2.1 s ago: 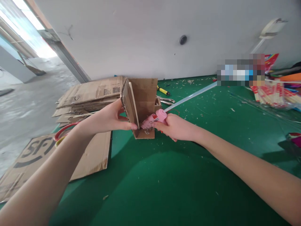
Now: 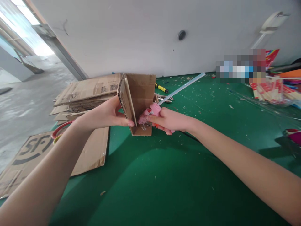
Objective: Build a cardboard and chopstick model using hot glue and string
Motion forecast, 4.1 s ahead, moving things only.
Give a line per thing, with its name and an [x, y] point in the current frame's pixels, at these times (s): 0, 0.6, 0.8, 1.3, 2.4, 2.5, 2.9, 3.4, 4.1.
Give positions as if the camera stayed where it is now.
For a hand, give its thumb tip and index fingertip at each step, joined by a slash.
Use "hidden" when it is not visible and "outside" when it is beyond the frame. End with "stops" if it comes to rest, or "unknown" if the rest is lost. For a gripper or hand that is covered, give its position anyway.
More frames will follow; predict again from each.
pink hot glue gun: [151, 112] [153, 112] [152, 111] [149, 110] [144, 120] [144, 121] [145, 123] [146, 120] [151, 118]
wooden chopstick: [131, 102] [131, 102] [131, 102] [130, 103] [130, 96] [130, 97] [130, 95] [130, 95] [133, 97]
left hand: [136, 125]/[140, 102] [135, 125]/[140, 107] [136, 125]/[141, 106] [135, 125]/[139, 105] [136, 119]/[136, 99] [136, 119]/[137, 99] [139, 118]/[137, 96] [139, 118]/[137, 95] [142, 118]/[138, 96]
right hand: [146, 117]/[156, 126] [148, 117]/[159, 125] [147, 116]/[158, 124] [146, 117]/[157, 124] [148, 127]/[145, 131] [147, 128]/[145, 131] [143, 130]/[147, 132] [143, 128]/[151, 133] [144, 127]/[149, 133]

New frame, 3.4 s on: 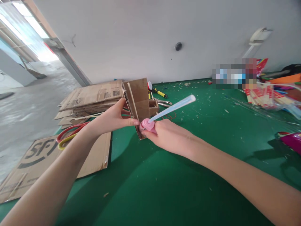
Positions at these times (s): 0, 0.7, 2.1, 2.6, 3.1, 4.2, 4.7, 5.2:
folded cardboard corner piece: [138, 105] [139, 106] [142, 110] [142, 108] [140, 101] [132, 111] [135, 133] [141, 126]
pink hot glue gun: [148, 125] [151, 124] [185, 93] [180, 91] stops
wooden chopstick: [133, 102] [136, 104] [136, 107] [135, 106] [134, 104] [126, 123] [139, 121] [150, 128]
left hand: [141, 122]/[139, 102] [143, 123]/[140, 103] [140, 127]/[139, 103] [138, 127]/[140, 105] [137, 125]/[138, 106] [132, 114]/[139, 98] [136, 105]/[145, 119] unknown
right hand: [144, 132]/[152, 137] [145, 131]/[150, 136] [180, 92]/[181, 100] [172, 108]/[184, 116] [137, 113]/[134, 117] [138, 99]/[126, 84] [138, 128]/[135, 128] [140, 134]/[136, 137]

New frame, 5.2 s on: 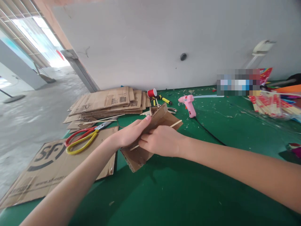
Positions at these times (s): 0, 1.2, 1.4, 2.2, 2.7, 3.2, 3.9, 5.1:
folded cardboard corner piece: [148, 133] [148, 139] [149, 117] [155, 110] [152, 106] [145, 99] [147, 104] [149, 105]
right hand: [147, 141]/[143, 144] [147, 139]/[144, 144] [152, 116]/[145, 119] [156, 100]/[147, 106] [150, 118]/[157, 122] [150, 118]/[154, 117] [148, 120]/[154, 121] [148, 123]/[149, 120]

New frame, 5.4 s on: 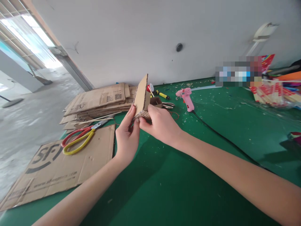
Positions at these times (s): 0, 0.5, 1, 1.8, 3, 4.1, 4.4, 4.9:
folded cardboard corner piece: [142, 100] [142, 100] [143, 100] [141, 100] [137, 92] [148, 95] [143, 94] [113, 80]
wooden chopstick: hidden hidden hidden hidden [134, 90] [188, 45] [168, 72] [167, 124]
left hand: [138, 119]/[135, 105] [138, 118]/[135, 105] [138, 119]/[134, 105] [133, 112]/[131, 110] [126, 119]/[123, 107] [141, 129]/[135, 104] [136, 124]/[136, 111] [119, 103]/[117, 101]
right hand: [142, 119]/[145, 118] [142, 118]/[144, 120] [141, 118]/[144, 120] [137, 113]/[143, 122] [150, 126]/[149, 122] [155, 84]/[158, 91] [158, 99]/[166, 112] [165, 128]/[178, 126]

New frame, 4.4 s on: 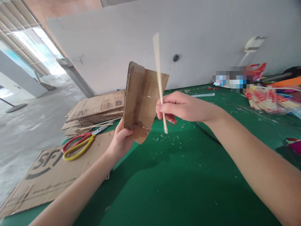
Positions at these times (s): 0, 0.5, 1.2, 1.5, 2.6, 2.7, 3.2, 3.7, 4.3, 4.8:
folded cardboard corner piece: [141, 102] [114, 90] [150, 98] [123, 103] [103, 122] [98, 120] [98, 119] [121, 108] [128, 108] [127, 105]
wooden chopstick: [161, 87] [164, 131] hidden hidden [174, 137] stops
left hand: [134, 130]/[135, 118] [119, 111]/[118, 108] [130, 119]/[130, 113] [134, 120]/[133, 115] [131, 121]/[131, 116] [131, 121]/[130, 116] [133, 123]/[132, 118] [136, 122]/[135, 119] [136, 122]/[137, 119] [139, 128]/[138, 118]
right hand: [154, 109]/[161, 120] [163, 134]/[175, 133] [142, 123]/[141, 125] [141, 125]/[144, 125] [141, 126]/[142, 129] [141, 126]/[142, 130] [141, 128]/[144, 130] [143, 126]/[145, 129] [143, 126]/[145, 129] [145, 124]/[146, 126]

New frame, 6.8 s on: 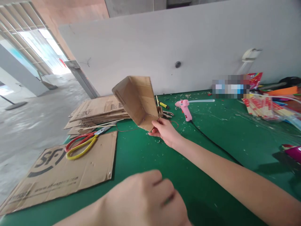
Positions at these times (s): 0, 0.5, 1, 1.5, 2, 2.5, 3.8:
folded cardboard corner piece: [138, 102] [126, 115] [112, 130] [125, 123] [134, 122] [139, 122] [135, 114]
wooden chopstick: [176, 139] [176, 139] [176, 139] [176, 139] [167, 133] [168, 100] [176, 84]
left hand: [183, 211]/[167, 213] [160, 150]/[169, 134] [171, 155]/[172, 164] [121, 143]/[104, 128] [132, 129]/[129, 115] [128, 131]/[123, 109] [168, 124]/[164, 115]

